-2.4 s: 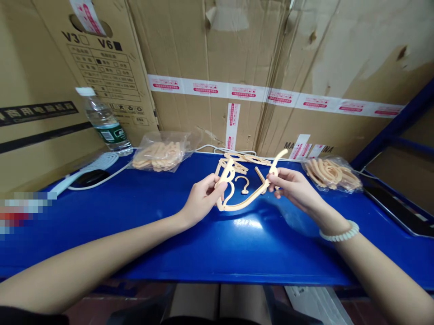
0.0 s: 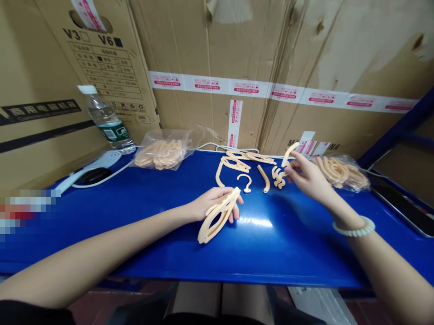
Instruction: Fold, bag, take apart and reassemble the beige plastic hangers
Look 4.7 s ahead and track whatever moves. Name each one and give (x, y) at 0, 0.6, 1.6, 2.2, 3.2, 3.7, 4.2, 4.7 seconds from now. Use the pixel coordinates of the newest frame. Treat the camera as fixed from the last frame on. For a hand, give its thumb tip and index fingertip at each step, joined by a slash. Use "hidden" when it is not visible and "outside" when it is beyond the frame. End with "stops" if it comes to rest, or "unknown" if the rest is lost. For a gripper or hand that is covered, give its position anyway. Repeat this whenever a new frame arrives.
beige folding plastic hanger: (218, 217) (224, 210) (233, 200) (229, 194) (227, 193) (227, 194) (231, 193) (235, 188)
small beige hanger extension: (289, 153) (274, 176) (274, 176) (274, 176) hidden hidden hidden hidden
curved beige hanger arm: hidden hidden (244, 187) (266, 191) (259, 175) (259, 173) stops
left hand: (240, 196)/(240, 203) (237, 186)/(240, 191) (241, 193)/(239, 198) (237, 184)/(233, 197) (231, 183)/(230, 196) (232, 183)/(232, 196) (240, 191)/(235, 194) (237, 193)/(239, 185)
right hand: (284, 168)/(279, 156) (284, 176)/(280, 172) (240, 215)/(238, 215) (249, 205)/(249, 212) (264, 186)/(255, 189) (261, 189)/(259, 186) (258, 191)/(253, 184) (248, 205)/(242, 200)

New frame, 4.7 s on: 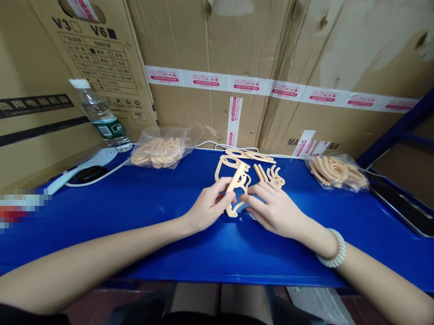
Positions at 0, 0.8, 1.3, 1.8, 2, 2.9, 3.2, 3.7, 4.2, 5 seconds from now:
beige folding plastic hanger: (235, 188) (234, 187) (233, 192) (232, 206) (231, 207) (220, 203) (220, 204) (222, 201) (227, 198) (223, 188)
small beige hanger extension: hidden hidden (263, 201) (265, 222) (263, 221) (290, 179) (275, 177) stops
beige hanger hook: hidden (245, 212) (227, 219) hidden hidden (222, 211) (231, 207) (234, 204) (236, 188) (256, 192)
left hand: (237, 193)/(239, 184) (234, 191)/(237, 187) (231, 193)/(238, 188) (234, 202)/(229, 205) (238, 203)/(228, 206) (232, 185)/(234, 194) (233, 184)/(233, 186) (229, 181)/(228, 182) (231, 179)/(227, 179) (242, 207)/(237, 208)
right hand: (248, 205)/(242, 200) (255, 197)/(245, 183) (252, 190)/(253, 194) (244, 204)/(248, 216) (242, 205)/(254, 219) (283, 163)/(281, 171) (278, 173)/(271, 175) (281, 182)/(270, 181) (244, 216)/(236, 202) (243, 217)/(249, 212)

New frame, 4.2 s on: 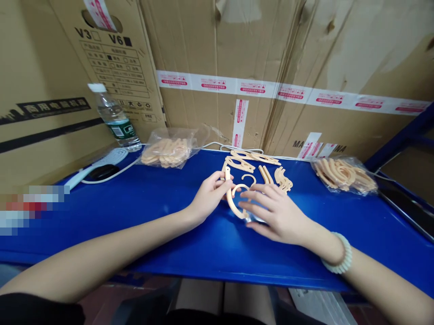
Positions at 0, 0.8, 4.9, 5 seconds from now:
beige folding plastic hanger: (233, 198) (229, 189) (231, 186) (231, 186)
beige folding plastic hanger: (241, 164) (241, 164) (249, 161) (252, 160)
beige hanger hook: (241, 189) (261, 193) (253, 182) (253, 182)
left hand: (236, 179)/(232, 179) (247, 207)/(242, 209) (246, 166)/(259, 159) (247, 165)/(260, 158)
right hand: (249, 217)/(241, 202) (248, 217)/(254, 213) unknown

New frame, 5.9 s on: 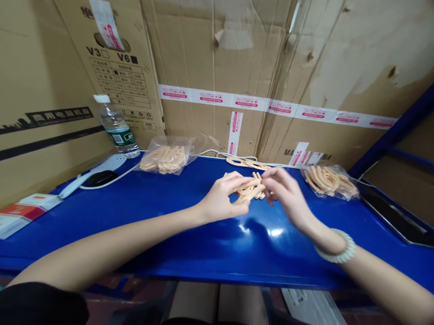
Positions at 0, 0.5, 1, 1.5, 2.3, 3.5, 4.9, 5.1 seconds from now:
beige folding plastic hanger: (250, 190) (239, 208) (237, 200) (248, 209) (228, 230) (223, 220) (233, 214) (232, 213)
small beige hanger extension: hidden hidden hidden (273, 177) (270, 200) (276, 172) (271, 183) (271, 183)
left hand: (246, 201)/(256, 182) (237, 194)/(235, 192) (226, 180)/(222, 179) (246, 214)/(244, 211) (243, 212)/(248, 217) (243, 198)/(244, 206) (236, 195)/(238, 191) (230, 180)/(240, 188)

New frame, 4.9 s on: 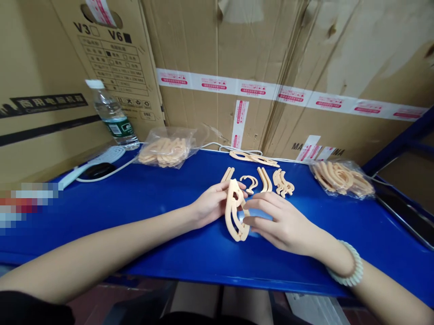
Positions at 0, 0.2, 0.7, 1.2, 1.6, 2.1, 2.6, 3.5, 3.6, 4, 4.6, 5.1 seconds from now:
beige folding plastic hanger: (236, 212) (236, 212) (241, 203) (237, 201) (236, 201) (233, 195) (234, 196) (236, 198) (238, 201) (233, 194) (239, 191) (238, 210)
curved beige hanger arm: hidden hidden (259, 195) (278, 203) (277, 200) (286, 196) (273, 187) (268, 176) stops
small beige hanger extension: hidden hidden hidden hidden hidden hidden hidden hidden hidden hidden (270, 205) (273, 228)
beige hanger hook: hidden hidden hidden hidden hidden hidden hidden hidden hidden (248, 222) (230, 222) (226, 227)
left hand: (240, 192)/(243, 188) (234, 176)/(244, 184) (245, 197)/(243, 204) (244, 192)/(240, 199) (244, 191)/(238, 199) (238, 185)/(234, 195) (238, 186)/(235, 195) (243, 190)/(242, 197) (242, 193)/(242, 200) (236, 187)/(236, 196) (235, 191)/(243, 186) (237, 209)/(240, 210)
right hand: (253, 227)/(243, 223) (250, 227)/(243, 223) (255, 216)/(250, 219) (257, 219)/(260, 224) (257, 218)/(257, 225) (261, 208)/(261, 216) (277, 186)/(272, 189) (258, 211)/(242, 201) (256, 215)/(242, 209) (259, 213)/(244, 206) (263, 192)/(260, 187) (251, 209)/(248, 219)

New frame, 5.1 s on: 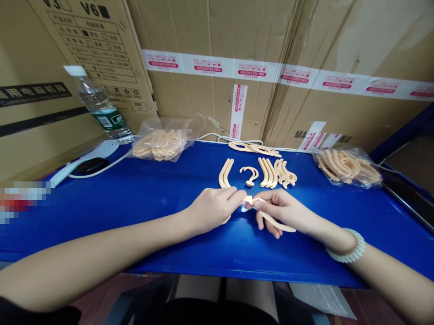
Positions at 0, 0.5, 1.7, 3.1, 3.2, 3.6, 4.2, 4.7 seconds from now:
beige folding plastic hanger: (239, 202) (236, 205) (214, 201) (240, 188) (235, 187) (224, 189) (216, 177) (222, 180)
small beige hanger extension: (275, 221) (272, 224) (281, 172) (287, 168) stops
beige hanger hook: (227, 219) (226, 225) (223, 206) (266, 180) (265, 182) (264, 186) (261, 194) (265, 182)
left hand: (238, 202)/(241, 202) (244, 201)/(235, 207) (229, 172)/(231, 179) (238, 187)/(240, 172) (246, 203)/(250, 195) (246, 207)/(241, 208) (244, 199)/(241, 204) (215, 180)/(223, 183)
right hand: (252, 202)/(249, 211) (249, 204)/(263, 225) (289, 177)/(277, 178) (258, 202)/(252, 199) (257, 204)/(250, 201) (250, 211)/(248, 208) (252, 204)/(252, 199) (258, 187)/(255, 183)

